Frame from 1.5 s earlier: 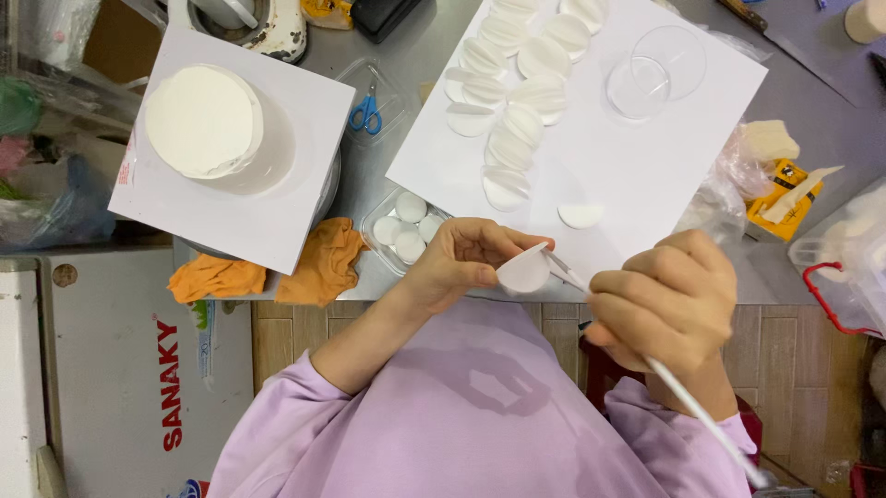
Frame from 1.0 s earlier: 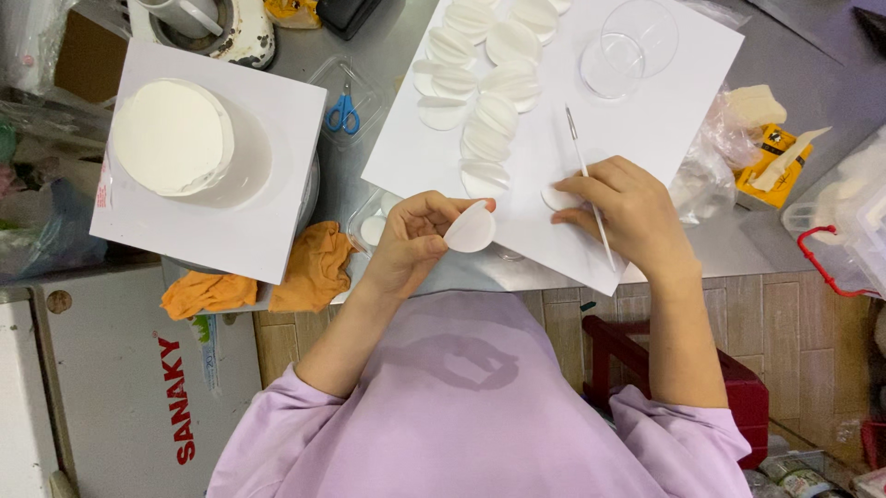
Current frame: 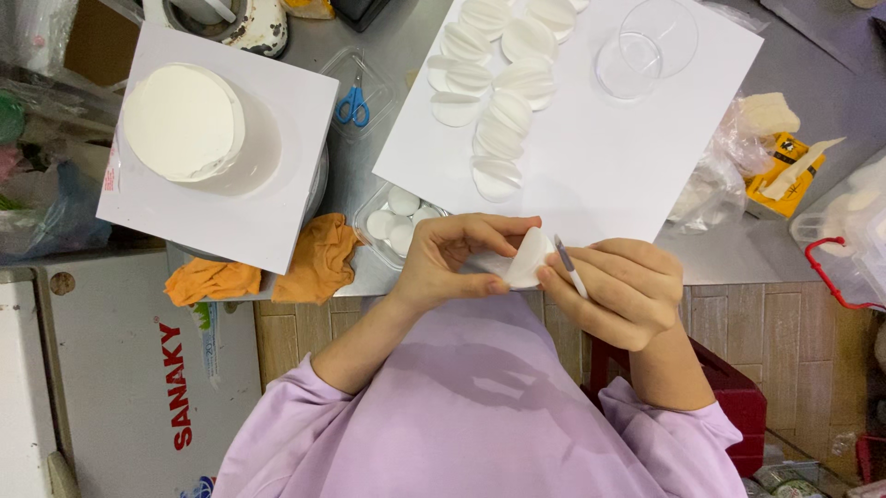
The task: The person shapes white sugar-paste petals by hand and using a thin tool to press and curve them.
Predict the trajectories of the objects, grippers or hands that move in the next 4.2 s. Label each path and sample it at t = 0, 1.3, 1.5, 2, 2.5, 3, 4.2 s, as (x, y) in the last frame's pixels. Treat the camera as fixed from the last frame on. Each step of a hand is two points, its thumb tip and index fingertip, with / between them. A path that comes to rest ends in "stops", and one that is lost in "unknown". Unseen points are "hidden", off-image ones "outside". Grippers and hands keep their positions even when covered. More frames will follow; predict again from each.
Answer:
thin white-handled brush: (570, 268) (577, 248) (586, 239) (749, 39) (682, 252) (619, 286) (609, 256)
white folded sugar-paste petal: (523, 259) (523, 259) (527, 246) (496, 247) (486, 236) (485, 245) (546, 257)
left hand: (506, 290)/(509, 255) (520, 255)/(512, 242) (512, 246)/(515, 231) (480, 241)/(489, 221) (473, 228)/(484, 209) (471, 235)/(485, 215) (462, 106)/(460, 95)
right hand: (550, 270)/(544, 271) (522, 261)/(538, 237) (539, 241)/(543, 224) (705, 27)/(699, 40) (656, 247)/(641, 229) (578, 269)/(579, 261) (565, 253)/(575, 243)

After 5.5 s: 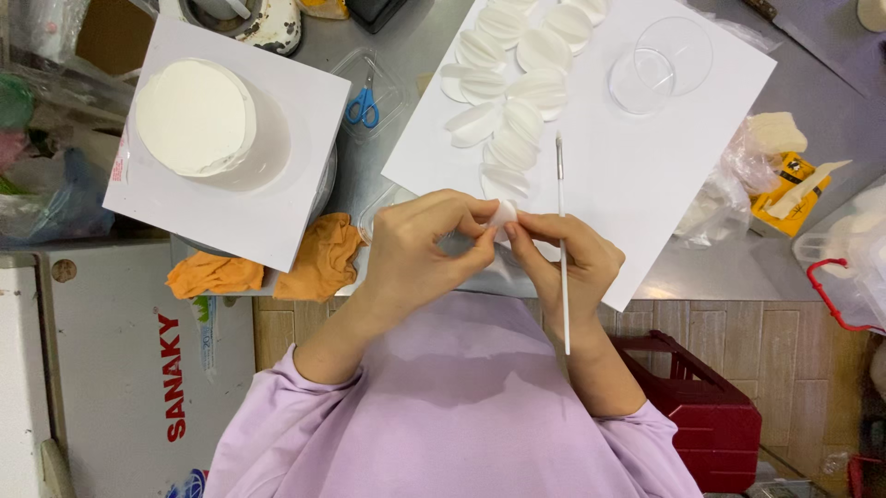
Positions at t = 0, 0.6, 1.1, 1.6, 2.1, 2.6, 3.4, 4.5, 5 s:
thin white-handled brush: (563, 245) (573, 266) (591, 239) (738, 51) (691, 228) (620, 295) (590, 278) (590, 266) (586, 263)
white folded sugar-paste petal: (503, 221) (508, 266) (527, 242) (494, 238) (479, 241) (490, 258) (541, 288) (526, 244) (526, 244)
white folded sugar-paste petal: (504, 184) (504, 184) (504, 184) (504, 184) (504, 184) (504, 184) (504, 184) (522, 243) hidden
left hand: (490, 232)/(476, 231) (507, 274)/(518, 243) (515, 246)/(530, 219) (480, 232)/(487, 218) (470, 231)/(482, 210) (478, 245)/(491, 225) (515, 243)/(514, 231) (513, 245)/(491, 256) (517, 250)/(493, 256)
right hand: (511, 224)/(522, 212) (513, 270)/(523, 260) (538, 230)/(553, 217) (701, 38)/(703, 52) (672, 207)/(669, 209) (587, 285)/(581, 265) (534, 291)/(538, 278) (537, 245)/(550, 239) (534, 244)/(547, 239)

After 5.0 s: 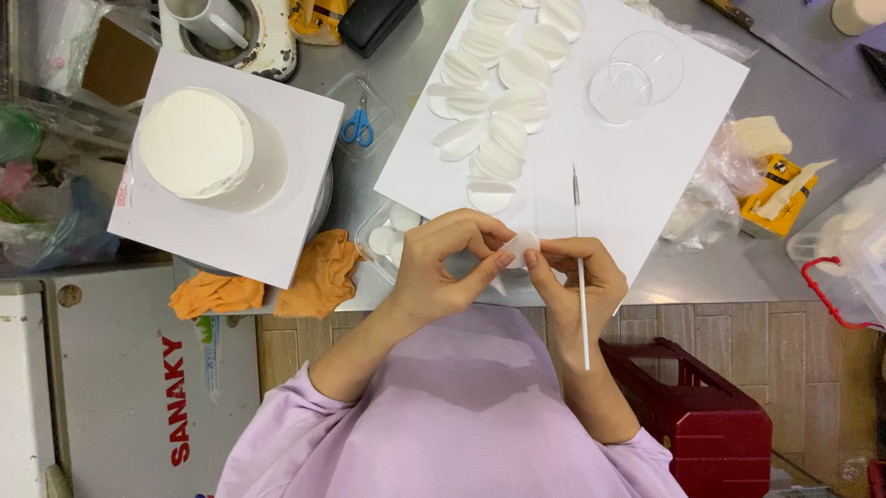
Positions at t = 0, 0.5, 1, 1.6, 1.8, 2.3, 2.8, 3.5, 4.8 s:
thin white-handled brush: (580, 267) (580, 266) (579, 265) (577, 264) (575, 266) (572, 269) (574, 260) (565, 268) (588, 287)
white folded sugar-paste petal: (519, 250) (518, 249) (516, 248) (518, 248) (520, 244) (513, 256) (522, 262) (520, 289) (541, 288)
left hand: (510, 256)/(487, 263) (505, 249)/(482, 261) (502, 247)/(479, 260) (510, 256)/(486, 265) (518, 258)/(493, 268) (505, 264)/(500, 241) (514, 283)/(515, 238) (521, 302)/(511, 263) (523, 330)/(543, 264)
right hand: (528, 250)/(541, 245) (530, 251)/(543, 247) (526, 250)/(541, 245) (528, 246)/(541, 244) (526, 247)/(539, 244) (523, 259)/(535, 259) (529, 258)/(534, 247) (535, 278)/(537, 267) (566, 295)/(570, 285)

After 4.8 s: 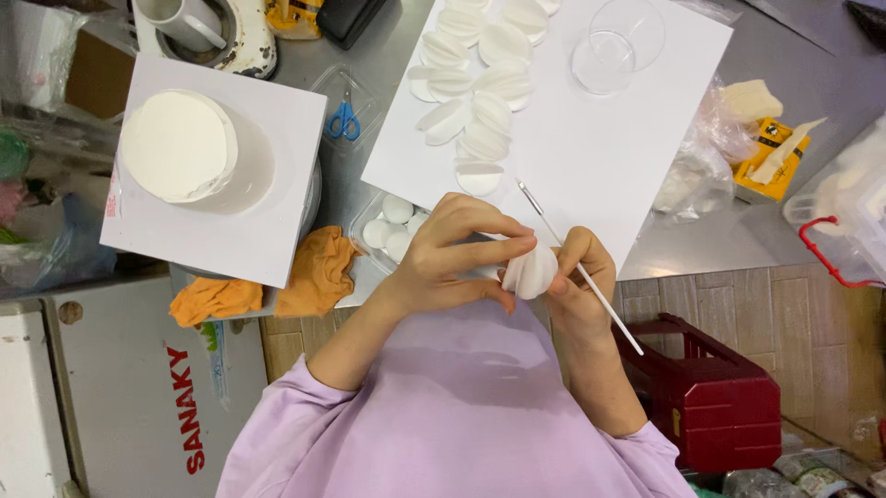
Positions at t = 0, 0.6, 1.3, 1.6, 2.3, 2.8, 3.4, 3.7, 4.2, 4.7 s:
thin white-handled brush: (579, 267) (689, 339) (715, 365) (748, 338) (758, 307) (583, 256) (580, 253) (589, 253) (576, 254) (576, 266)
white folded sugar-paste petal: (530, 271) (643, 312) (690, 325) (723, 294) hidden hidden hidden hidden hidden hidden
white folded sugar-paste petal: (479, 177) (479, 177) (479, 177) (479, 177) (479, 177) (475, 188) (519, 212) (531, 212) (519, 212) (516, 230)
white folded sugar-paste petal: (444, 122) (444, 122) (444, 122) (444, 122) (444, 122) (444, 122) (444, 122) (442, 145) (454, 215) (460, 222)
left hand: (514, 315)/(528, 246) (622, 348)/(664, 303) (678, 358)/(730, 314) (640, 328)/(685, 269) (432, 194)/(426, 177) (458, 195)/(438, 193) (439, 168)/(423, 140) (420, 149)/(407, 144) (423, 197)/(420, 188) (437, 213)/(443, 201)
right hand: (556, 276)/(562, 267) (650, 336)/(663, 334) (685, 347)/(694, 351) (710, 306)/(727, 320) (772, 271)/(767, 265) (559, 224)/(546, 213) (531, 215)/(531, 207) (543, 211)/(537, 199) (529, 216)/(524, 201) (525, 229)/(518, 214)

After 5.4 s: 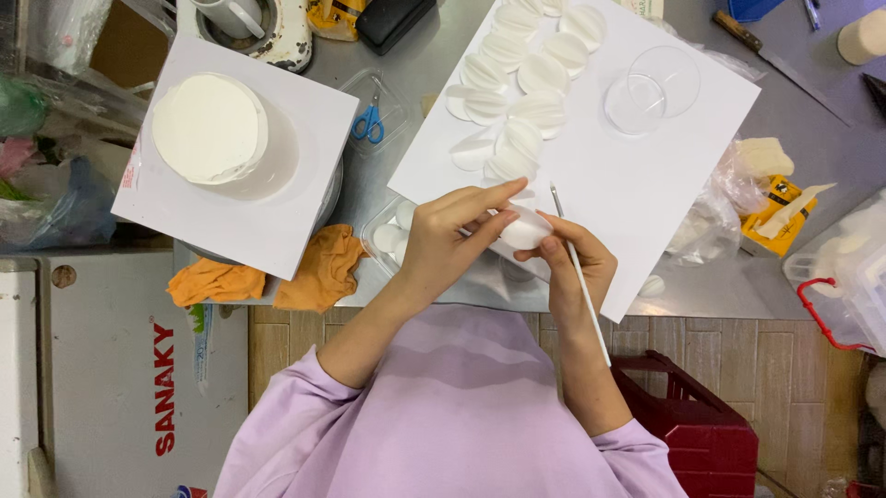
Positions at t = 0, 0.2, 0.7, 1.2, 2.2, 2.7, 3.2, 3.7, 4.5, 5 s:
thin white-handled brush: (580, 275) (592, 271) (571, 258) (605, 280) (626, 300) (712, 42) (657, 281) (655, 266) (694, 20) hidden
white folded sugar-paste petal: (525, 230) (526, 229) (534, 269) (530, 258) (498, 242) (457, 236) (520, 247) (524, 254) (501, 233) (488, 229)
left hand: (514, 219)/(524, 189) (509, 216)/(527, 188) (512, 253)/(535, 240) (522, 281)/(533, 262) (472, 247)/(494, 237) (433, 239)/(454, 231) (480, 247)/(505, 236) (479, 254)/(506, 246) (486, 265)/(506, 193) (479, 256)/(492, 183)
right hand: (544, 235)/(538, 218) (555, 232)/(554, 223) (569, 252)/(554, 258) (553, 253)/(563, 242) (569, 263)/(562, 234) (674, 76)/(687, 69) (585, 298)/(581, 263) (558, 265)/(568, 246) (670, 92)/(686, 108) (857, 79)/(861, 70)

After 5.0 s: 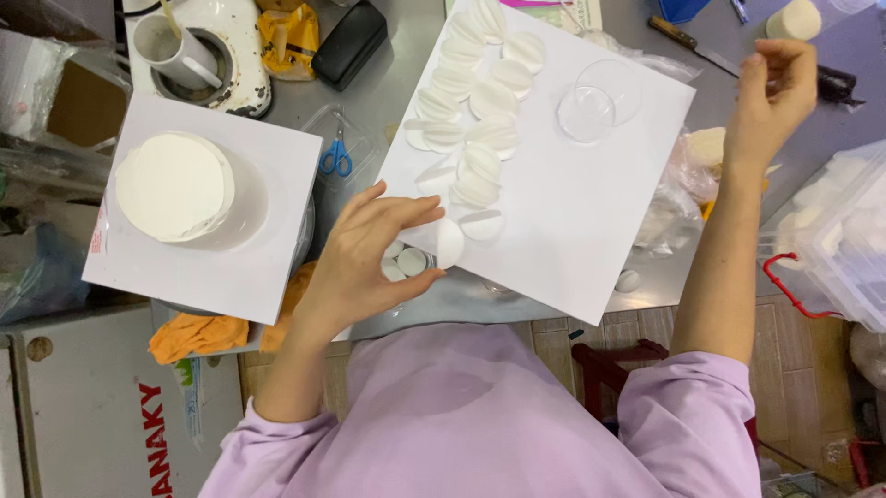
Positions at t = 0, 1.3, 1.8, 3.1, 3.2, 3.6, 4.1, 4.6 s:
thin white-handled brush: hidden outside outside (570, 339) (569, 343) (598, 322) (577, 363) (519, 331)
white folded sugar-paste petal: (448, 242) (629, 168) (621, 204) (451, 309) (450, 311) (449, 306) (441, 288) (464, 355)
left hand: (439, 272)/(438, 202) (619, 202)/(612, 127) (621, 236)/(598, 178) (449, 287)/(496, 254) (451, 285)/(495, 257) (446, 290)/(490, 256) (440, 283)/(501, 261) (455, 342)/(464, 335)
right hand: (759, 60)/(761, 51) outside (545, 20)/(551, 14) (520, 298)/(507, 280) (518, 299)/(506, 284) (575, 310)/(544, 286) (531, 342)/(519, 306) (513, 360)/(495, 317)

